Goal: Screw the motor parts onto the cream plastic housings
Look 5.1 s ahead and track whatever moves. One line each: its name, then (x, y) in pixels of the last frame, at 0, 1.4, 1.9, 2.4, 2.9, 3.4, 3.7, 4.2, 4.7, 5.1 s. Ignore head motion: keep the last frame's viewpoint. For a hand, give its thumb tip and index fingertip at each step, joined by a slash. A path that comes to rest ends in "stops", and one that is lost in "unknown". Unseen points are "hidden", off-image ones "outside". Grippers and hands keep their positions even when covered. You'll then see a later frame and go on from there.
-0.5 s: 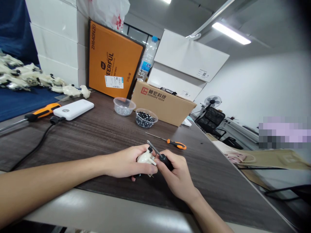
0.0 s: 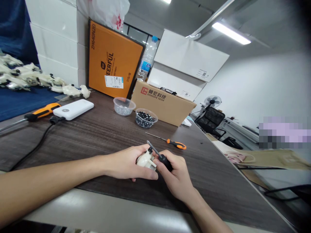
left hand: (160, 177)/(156, 163) (159, 176)/(153, 166) (158, 177)/(151, 168) (158, 178)/(151, 169) stops

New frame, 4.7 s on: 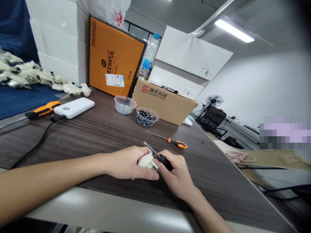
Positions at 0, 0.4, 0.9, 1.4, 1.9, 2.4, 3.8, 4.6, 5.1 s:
black-handled screwdriver: (160, 157) (160, 157) (159, 157) (159, 157) (159, 157) (160, 157) (186, 171) (181, 179) (176, 178)
left hand: (160, 178)/(151, 169) (159, 178)/(150, 169) (159, 178)/(151, 169) (159, 177)/(150, 169) (159, 177)/(150, 170) (159, 177)/(150, 169) (150, 182)/(153, 162) (154, 181)/(151, 160) (153, 181)/(153, 155)
right hand: (154, 158)/(157, 168) (154, 158)/(158, 168) (154, 158)/(158, 168) (154, 158)/(157, 168) (154, 158)/(158, 168) (154, 158)/(158, 168) (179, 171)/(181, 179) (184, 183)/(178, 179) (178, 184)/(173, 177)

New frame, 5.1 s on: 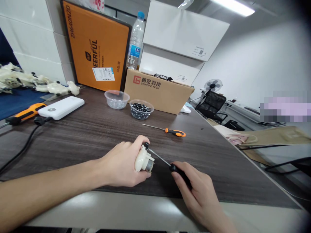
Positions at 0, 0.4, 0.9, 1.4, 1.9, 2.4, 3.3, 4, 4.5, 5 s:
black-handled screwdriver: (173, 168) (172, 168) (172, 167) (172, 167) (175, 168) (163, 176) (163, 176) (151, 184) (158, 181) (158, 181)
cream plastic motor housing: (144, 160) (144, 161) (144, 161) (143, 161) (138, 146) (136, 144) (136, 144) (138, 163) (130, 150) (130, 150)
left hand: (149, 173)/(148, 147) (149, 175)/(141, 161) (150, 174)/(141, 156) (157, 176)/(145, 157) (155, 144)/(144, 147) (151, 141)/(140, 144) (154, 141)/(140, 144) (151, 142)/(140, 149) (138, 132)/(133, 141) (138, 131)/(134, 143)
right hand: (175, 173)/(170, 167) (174, 172)/(168, 167) (174, 172)/(169, 167) (174, 172)/(169, 166) (177, 172)/(174, 167) (167, 181)/(160, 172) (166, 181)/(159, 171) (156, 188)/(147, 178) (163, 186)/(155, 177) (164, 185)/(155, 176)

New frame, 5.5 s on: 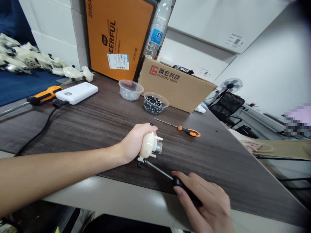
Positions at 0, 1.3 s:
cream plastic motor housing: (149, 146) (152, 154)
left hand: (159, 126)/(156, 139) (164, 135)/(156, 147)
right hand: (178, 184)/(172, 174) (174, 183)/(174, 198)

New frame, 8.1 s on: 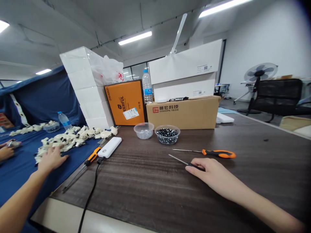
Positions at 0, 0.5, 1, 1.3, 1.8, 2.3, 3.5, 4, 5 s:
black-handled screwdriver: (190, 166) (191, 162) (198, 161) (198, 163) (197, 161) (198, 162) (195, 163) (191, 172) (177, 182)
cream plastic motor housing: hidden (102, 135) (176, 185) (178, 184) (164, 178) (167, 177) (161, 171) (155, 165) (152, 164)
left hand: (71, 151)/(67, 148) (109, 141)/(106, 132) (185, 225)/(182, 167) (185, 208)/(183, 174) (163, 154)/(181, 175) (179, 193)/(177, 169) (177, 169)/(168, 166) (161, 152)/(158, 159) (155, 151)/(152, 158)
right hand: (185, 165)/(197, 176) (187, 163)/(196, 172) (193, 162)/(199, 167) (192, 164)/(199, 169) (193, 162)/(202, 170) (192, 163)/(202, 171) (192, 163)/(199, 171) (192, 174)/(188, 169) (183, 186)/(174, 178)

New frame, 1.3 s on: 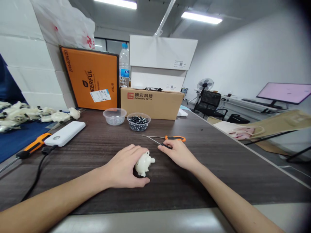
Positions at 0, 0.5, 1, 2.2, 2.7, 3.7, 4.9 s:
black-handled screwdriver: (161, 145) (161, 144) (162, 144) (160, 146) (156, 153) (143, 162) (143, 167)
cream plastic motor housing: (144, 164) (132, 161) (135, 159) (130, 154) (124, 149) (121, 148) (120, 149)
left hand: (147, 183)/(150, 155) (134, 138)/(148, 156) (144, 171)/(145, 151) (146, 151)/(136, 149) (132, 136)/(127, 144) (126, 135)/(122, 142) (125, 135)/(122, 143)
right hand: (157, 146)/(161, 150) (158, 145)/(163, 151) (158, 145)/(163, 151) (157, 146)/(161, 151) (157, 155)/(154, 151) (148, 165)/(141, 160) (141, 168)/(147, 174)

